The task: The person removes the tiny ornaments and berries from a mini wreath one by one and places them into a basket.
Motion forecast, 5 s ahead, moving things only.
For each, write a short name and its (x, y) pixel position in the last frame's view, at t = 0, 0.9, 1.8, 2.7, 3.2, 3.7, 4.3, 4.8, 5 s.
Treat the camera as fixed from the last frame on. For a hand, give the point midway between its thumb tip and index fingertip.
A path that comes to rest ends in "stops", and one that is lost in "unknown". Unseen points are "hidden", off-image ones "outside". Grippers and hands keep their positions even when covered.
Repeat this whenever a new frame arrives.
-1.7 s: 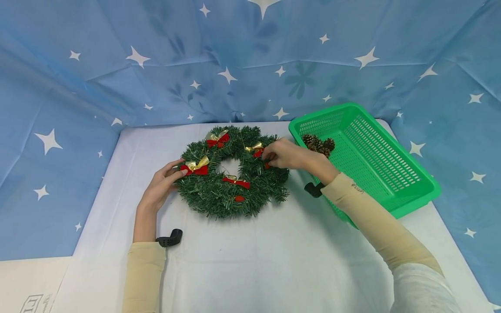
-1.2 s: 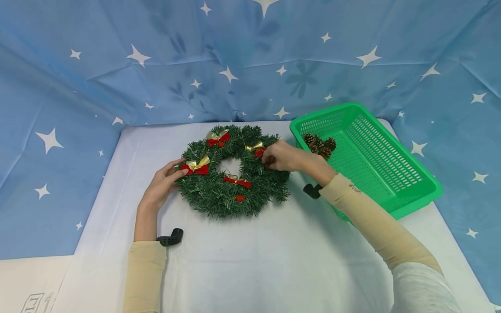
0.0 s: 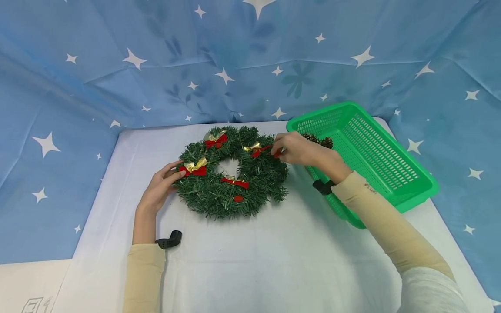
small red berry ornament: (277, 154) (294, 147) (312, 145) (319, 160) hidden hidden hidden hidden hidden
right hand: (281, 155) (297, 150) (316, 148) (320, 163) stops

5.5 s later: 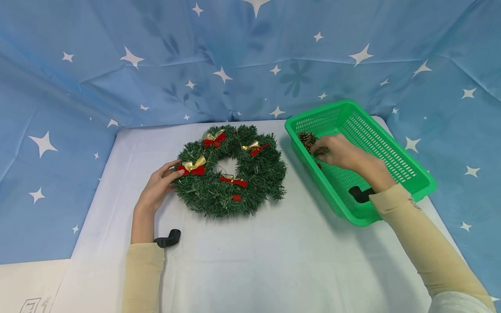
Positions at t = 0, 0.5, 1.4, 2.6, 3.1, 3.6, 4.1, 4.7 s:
right hand: (319, 156) (313, 155) (295, 163) (259, 183) (247, 196) (239, 201) (239, 203) (238, 199)

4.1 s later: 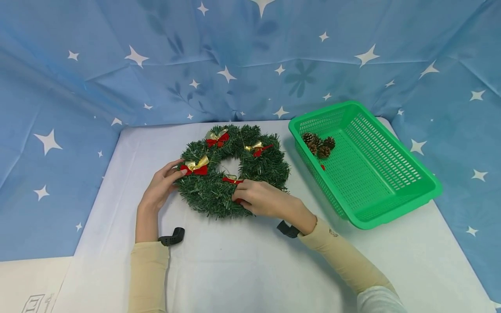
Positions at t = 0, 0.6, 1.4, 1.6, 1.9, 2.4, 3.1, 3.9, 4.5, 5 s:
small red berry ornament: (238, 201) (238, 196) (257, 183) (263, 180) (272, 173) (288, 165) (312, 153) (319, 154) hidden hidden
right hand: (241, 204) (241, 199) (259, 186) (266, 183) (275, 177) (288, 170) (311, 157) (321, 155) (320, 160) (321, 161)

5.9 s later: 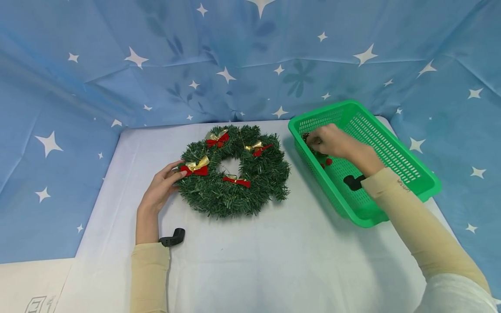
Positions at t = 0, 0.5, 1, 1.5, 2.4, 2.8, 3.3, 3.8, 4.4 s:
right hand: (314, 145) (302, 135) (281, 133) (262, 134) (229, 138) (221, 142) (221, 144) (226, 146) (224, 147)

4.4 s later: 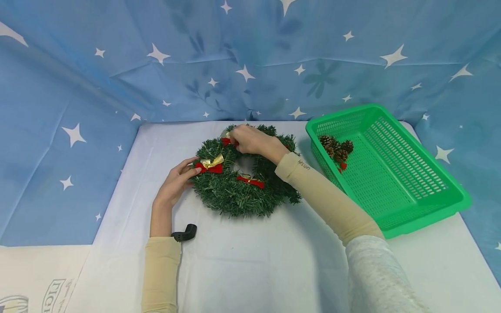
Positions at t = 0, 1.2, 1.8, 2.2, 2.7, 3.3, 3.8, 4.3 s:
small red berry ornament: hidden (253, 136) (268, 135) (281, 135) (296, 133) (323, 134) (333, 143) (339, 155)
right hand: (239, 146) (253, 138) (269, 139) (280, 139) (297, 137) (324, 137) (334, 146) (339, 159)

